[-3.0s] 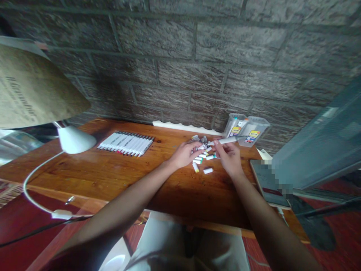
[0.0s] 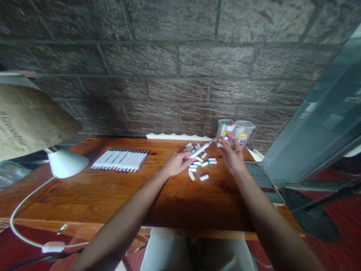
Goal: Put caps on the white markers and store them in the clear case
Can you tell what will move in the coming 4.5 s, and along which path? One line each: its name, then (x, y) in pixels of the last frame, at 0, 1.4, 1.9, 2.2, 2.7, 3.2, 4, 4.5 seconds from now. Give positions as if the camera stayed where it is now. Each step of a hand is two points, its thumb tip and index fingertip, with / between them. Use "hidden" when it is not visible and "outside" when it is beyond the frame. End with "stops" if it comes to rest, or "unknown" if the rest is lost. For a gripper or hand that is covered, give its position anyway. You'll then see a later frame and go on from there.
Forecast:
white marker: (201, 150) (199, 153) (196, 155) (193, 148) (188, 138) (200, 158) (205, 169) (198, 158)
white marker cap: (220, 144) (213, 147) (208, 154) (203, 142) (193, 130) (213, 156) (216, 169) (209, 157)
left hand: (194, 160)/(193, 161) (193, 159)/(193, 156) (194, 160)/(194, 155) (194, 153)/(193, 157) (189, 144)/(189, 151) (200, 162)/(198, 165) (205, 173)/(203, 173) (200, 162)/(198, 156)
right hand: (223, 140)/(226, 134) (215, 145)/(217, 144) (209, 148)/(211, 158) (223, 138)/(218, 143) (225, 139)/(222, 139) (229, 135)/(218, 145) (221, 144)/(219, 162) (209, 148)/(209, 158)

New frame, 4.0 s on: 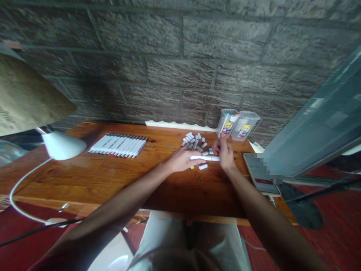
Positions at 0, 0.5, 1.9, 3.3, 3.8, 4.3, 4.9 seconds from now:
white marker: (204, 158) (197, 147) (184, 151) (198, 138) (201, 139) (204, 141) (204, 139)
white marker cap: hidden hidden hidden (176, 134) (177, 138) (183, 145) (195, 145)
white marker cap: (215, 159) (208, 146) hidden hidden hidden hidden hidden
left hand: (204, 162)/(201, 162) (199, 151)/(197, 145) (164, 116)/(182, 128) (187, 133)/(188, 136) (190, 135)/(188, 137) (197, 147)/(198, 146) (198, 146)/(198, 150)
right hand: (223, 133)/(218, 152) (209, 137)/(209, 148) (190, 154)/(189, 156) (209, 136)/(207, 143) (214, 134)/(210, 137) (210, 136)/(208, 142) (206, 140)/(204, 137)

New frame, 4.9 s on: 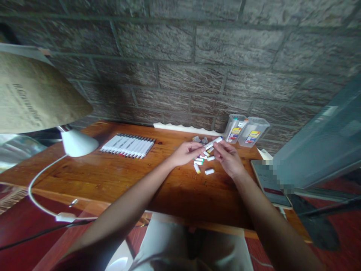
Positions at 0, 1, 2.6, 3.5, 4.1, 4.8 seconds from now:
clear plastic marker case: (235, 129) (235, 129) (235, 129) (229, 129) stops
left hand: (206, 151)/(205, 155) (204, 153)/(205, 153) (194, 145)/(196, 146) (195, 146)/(194, 151) stops
right hand: (215, 145)/(213, 142) (232, 137)/(234, 134) (236, 118)/(236, 118) (233, 124)/(237, 119) (231, 120)/(231, 126) (235, 119)/(233, 123)

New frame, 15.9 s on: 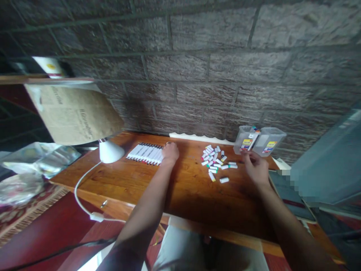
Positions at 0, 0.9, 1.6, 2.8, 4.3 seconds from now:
white marker: (165, 154) (190, 165) (204, 171) (216, 154) (215, 151)
left hand: (176, 148)/(176, 149) (191, 160)/(191, 155) (203, 166)/(196, 170) (215, 155)/(212, 151) (213, 149)/(210, 146)
right hand: (242, 154)/(239, 155) (239, 155)/(236, 157) (234, 158)/(233, 158) (228, 165)/(226, 163) (227, 165)/(226, 162)

